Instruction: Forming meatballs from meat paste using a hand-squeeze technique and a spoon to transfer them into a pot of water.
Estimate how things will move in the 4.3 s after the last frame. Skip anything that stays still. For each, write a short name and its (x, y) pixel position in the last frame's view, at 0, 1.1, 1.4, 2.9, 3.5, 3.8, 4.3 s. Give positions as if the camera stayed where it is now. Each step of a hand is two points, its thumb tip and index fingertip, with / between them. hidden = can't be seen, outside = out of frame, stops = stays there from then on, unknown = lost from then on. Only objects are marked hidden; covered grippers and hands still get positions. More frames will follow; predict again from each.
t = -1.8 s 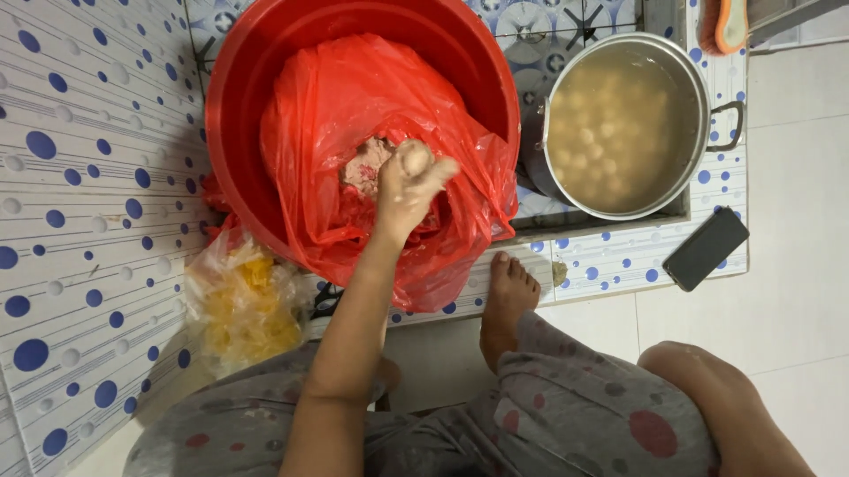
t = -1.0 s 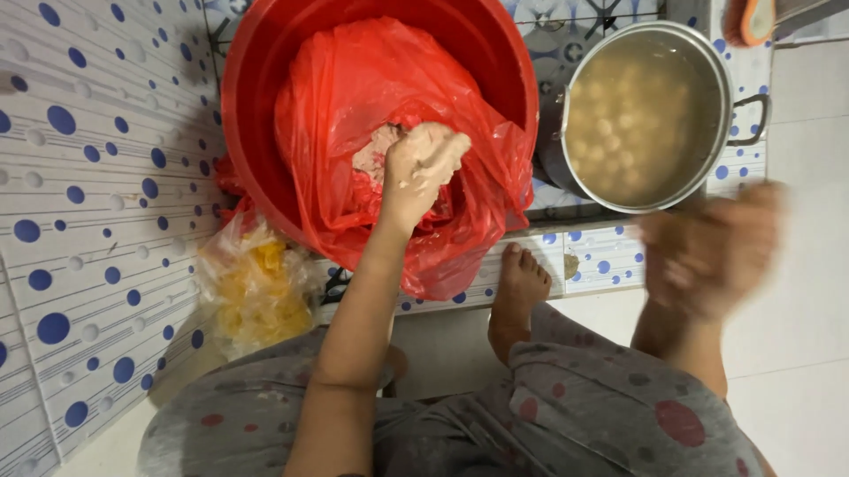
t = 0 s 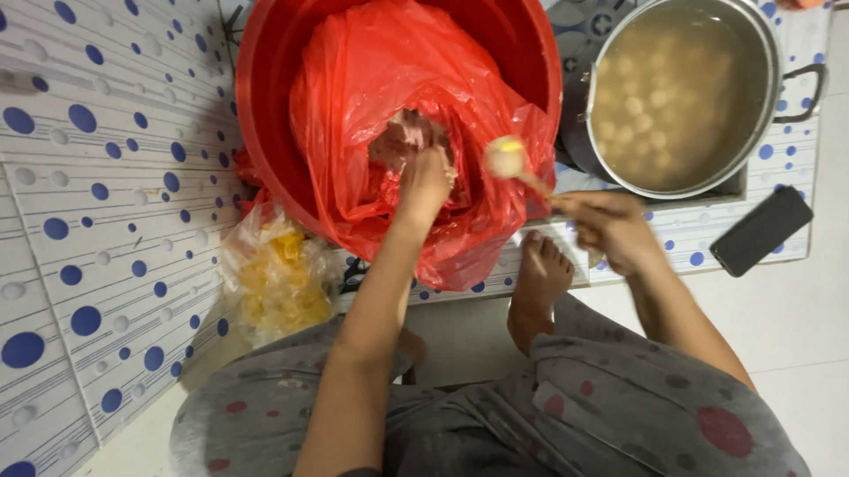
gold metal spoon: (525, 178) (705, 148) (708, 147) (713, 158) (704, 160) (699, 157) (694, 149)
handful of meat paste: (432, 167) (381, 180) (362, 210) (413, 172) (365, 164) (398, 176) (419, 178)
pale meatball: hidden hidden hidden hidden hidden (375, 146) (401, 154)
left hand: (450, 173)/(443, 169) (387, 204)/(386, 201) (381, 241)/(368, 217) (450, 197)/(411, 186) (370, 141)/(359, 133) (417, 153)/(403, 149) (434, 164)/(418, 145)
right hand: (573, 205)/(558, 200) (721, 193)/(717, 177) (722, 193)/(718, 179) (728, 204)/(723, 193) (720, 206)/(712, 192) (718, 203)/(710, 190) (716, 197)/(709, 186)

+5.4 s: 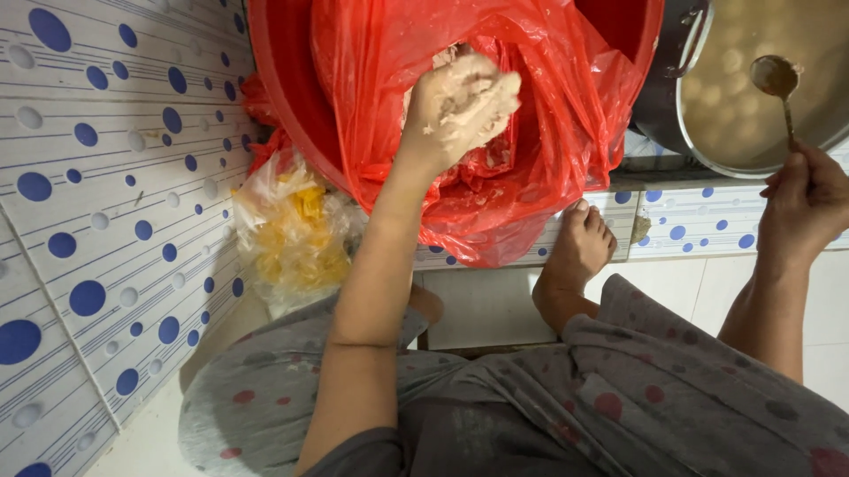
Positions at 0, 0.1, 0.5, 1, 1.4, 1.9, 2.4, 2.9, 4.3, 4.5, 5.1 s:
gold metal spoon: (784, 99) (783, 99) (781, 97) (783, 89) (681, 67) (534, 62) (565, 108) (821, 121) (750, 103) (749, 111) (751, 100)
handful of meat paste: (475, 101) (479, 95) (469, 102) (480, 106) (477, 69) (479, 91) (470, 87) (443, 81) (459, 115) (470, 95) (465, 87)
pale meatball: hidden hidden (468, 82) (470, 86) (471, 80) (472, 72) (535, 88) (798, 107) hidden hidden hidden
pale meatball: hidden hidden hidden hidden hidden hidden hidden hidden (439, 87) (444, 87) (458, 85)
left hand: (507, 93)/(501, 79) (499, 101)/(499, 50) (516, 112)/(490, 107) (514, 95)/(495, 83) (522, 86)/(502, 40) (522, 78)/(505, 67) (481, 86)/(491, 79) (430, 116)/(431, 88) (487, 97)/(466, 74) (463, 74)/(474, 76) (475, 60)/(481, 56)
right hand: (801, 159)/(795, 145) (802, 158)/(794, 144) (799, 155)/(792, 142) (799, 151)/(794, 138) (724, 135)/(720, 113) (603, 133)/(591, 99) (616, 147)/(601, 143) (823, 170)/(827, 156) (766, 154)/(770, 137) (765, 160)/(762, 147) (772, 153)/(764, 141)

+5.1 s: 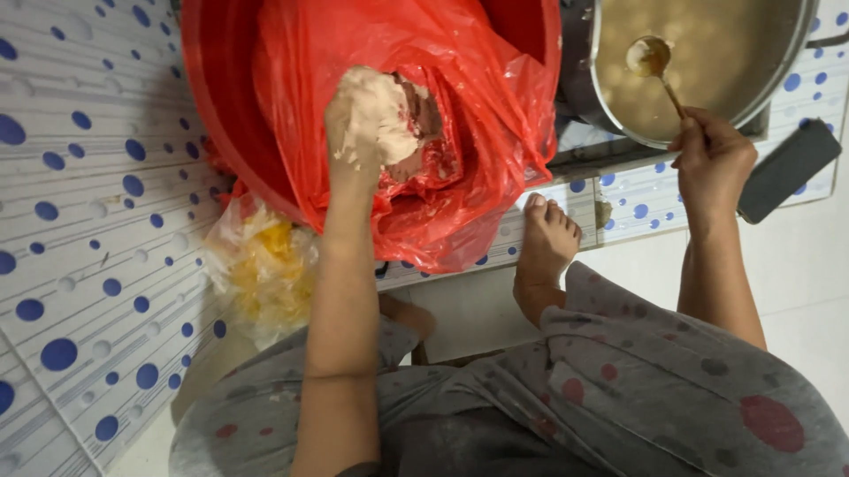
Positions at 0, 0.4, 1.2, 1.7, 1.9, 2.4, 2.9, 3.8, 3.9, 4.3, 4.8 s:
gold metal spoon: (661, 78) (660, 76) (666, 70) (664, 64) (648, 49) (450, 79) (444, 120) (730, 37) (752, 43) (802, 153) outside
handful of meat paste: (377, 119) (399, 137) (397, 135) (399, 132) (400, 125) (407, 124) (406, 129) (387, 115) (390, 123) (380, 129) (311, 164)
pale meatball: (378, 117) (386, 115) (384, 111) (388, 109) (388, 100) (401, 103) (410, 111) hidden hidden hidden hidden
left hand: (379, 94)/(386, 89) (429, 119)/(406, 110) (440, 111)/(409, 121) (429, 114)/(410, 107) (403, 95)/(397, 80) (447, 108)/(421, 96) (417, 114)/(414, 95) (383, 137)/(376, 135) (390, 137)/(377, 139) (384, 102)/(373, 93) (324, 119)/(275, 134)
right hand: (691, 124)/(682, 113) (691, 121)/(683, 110) (694, 114)/(687, 106) (697, 113)/(688, 105) (687, 102)/(678, 92) (534, 135)/(512, 107) (498, 155)/(488, 140) (737, 91)/(737, 71) (757, 103)/(755, 86) (809, 216)/(798, 200) outside

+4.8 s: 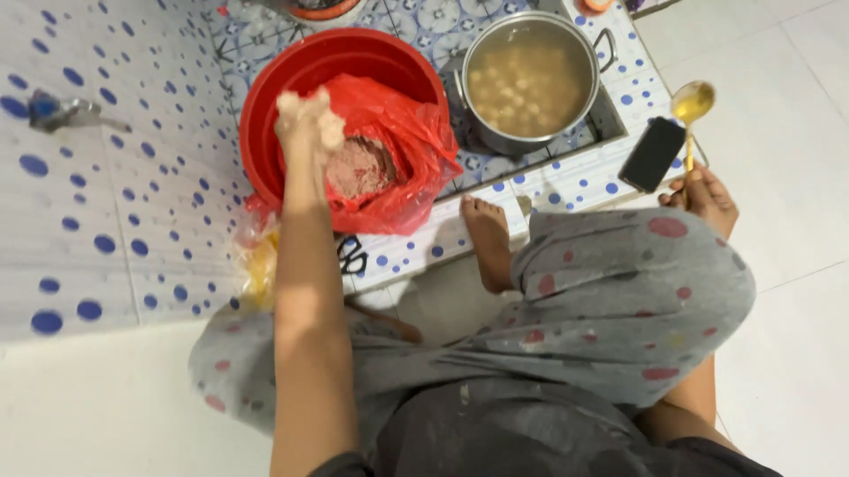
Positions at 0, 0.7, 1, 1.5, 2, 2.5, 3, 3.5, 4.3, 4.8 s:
gold metal spoon: (690, 126) (685, 77) (580, 36) (446, 53) (378, 41) (309, 25) (361, 83) (541, 58) (383, 115) (414, 97)
handful of meat paste: (313, 122) (300, 112) (308, 114) (320, 91) (315, 73) (323, 85) (357, 121) (347, 115) (339, 91) (330, 100)
pale meatball: hidden (279, 90) (285, 82) (295, 69) (304, 58) (313, 71) (339, 81) (527, 50) hidden hidden
left hand: (319, 96)/(297, 105) (314, 85)/(294, 104) (311, 93)/(309, 87) (305, 54)/(328, 81) (335, 50)/(317, 64) (341, 66)/(331, 72) (362, 108)/(361, 109) (367, 106)/(362, 106) (360, 75)/(347, 70) (352, 85)/(337, 86)
right hand: (696, 174)/(691, 163) (693, 124)/(685, 113) (599, 81)/(596, 72) (476, 79)/(472, 72) (413, 62)/(406, 53) (354, 47)/(336, 37) (394, 94)/(386, 93) (554, 79)/(551, 78) (409, 124)/(403, 123) (440, 115)/(432, 109)

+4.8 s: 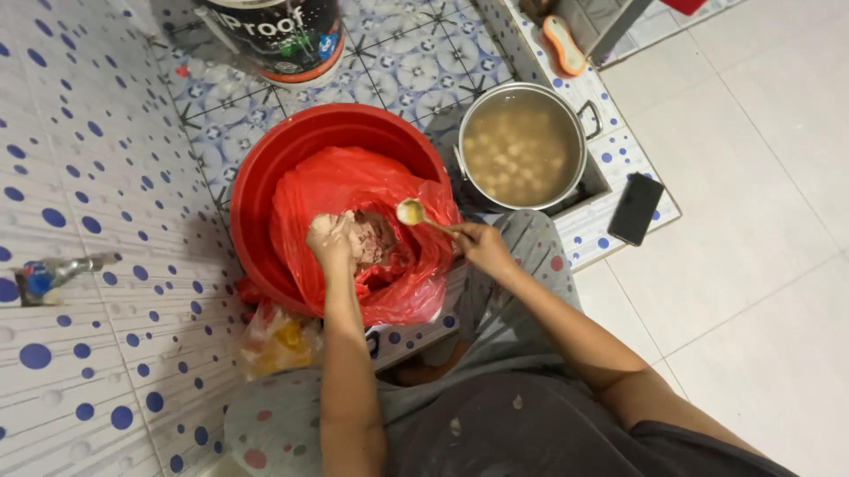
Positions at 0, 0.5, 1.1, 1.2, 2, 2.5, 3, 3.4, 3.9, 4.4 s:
gold metal spoon: (427, 221) (447, 215) (445, 212) (445, 212) (445, 212) (447, 210) (398, 198) (361, 214) (411, 225) (513, 163)
handful of meat paste: (337, 233) (356, 238) (349, 234) (352, 236) (355, 233) (355, 234) (354, 229) (356, 238) (371, 237) (363, 241)
pale meatball: hidden hidden hidden hidden (345, 219) (346, 221) (345, 223) (344, 224) (389, 219) hidden
left hand: (359, 215)/(344, 218) (365, 214)/(354, 213) (371, 214)/(365, 215) (369, 217)/(363, 224) (369, 216)/(363, 223) (370, 217)/(359, 217) (377, 210)/(361, 205) (375, 223)/(369, 228) stops
right hand: (457, 238)/(447, 231) (473, 236)/(466, 229) (472, 232)/(464, 224) (473, 233)/(465, 224) (471, 232)/(463, 224) (473, 231)/(465, 222) (438, 221)/(424, 211) (410, 232)/(393, 225) (450, 231)/(443, 236) (531, 178)/(527, 172)

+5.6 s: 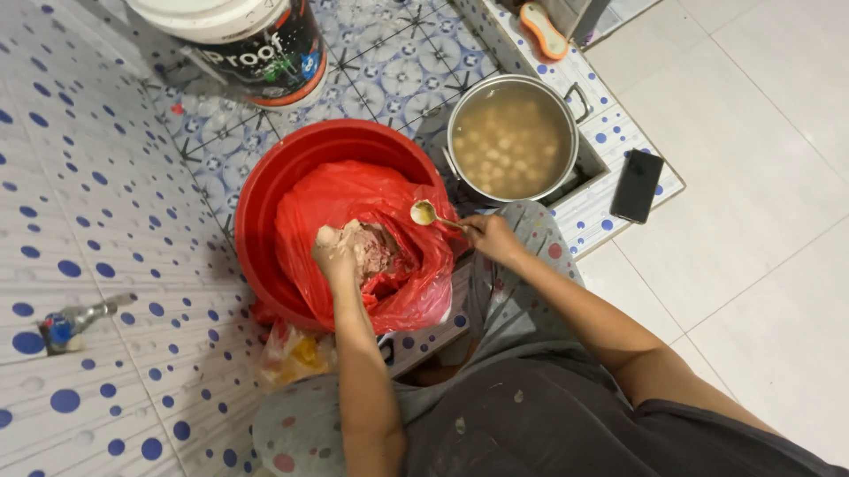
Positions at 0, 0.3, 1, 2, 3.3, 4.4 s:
gold metal spoon: (439, 219) (448, 205) (443, 206) (443, 205) (349, 219) (535, 150)
pale meatball: hidden hidden hidden (348, 222) (361, 222) (523, 153)
left hand: (360, 229)/(346, 233) (346, 215)/(351, 218) (346, 216)/(345, 222) (356, 221)/(352, 228) (365, 225)/(358, 229) (365, 235)/(362, 234)
right hand: (465, 229)/(458, 225) (475, 223)/(467, 216) (470, 223)/(462, 217) (471, 222)/(464, 216) (399, 231)/(380, 226) (549, 163)/(547, 159)

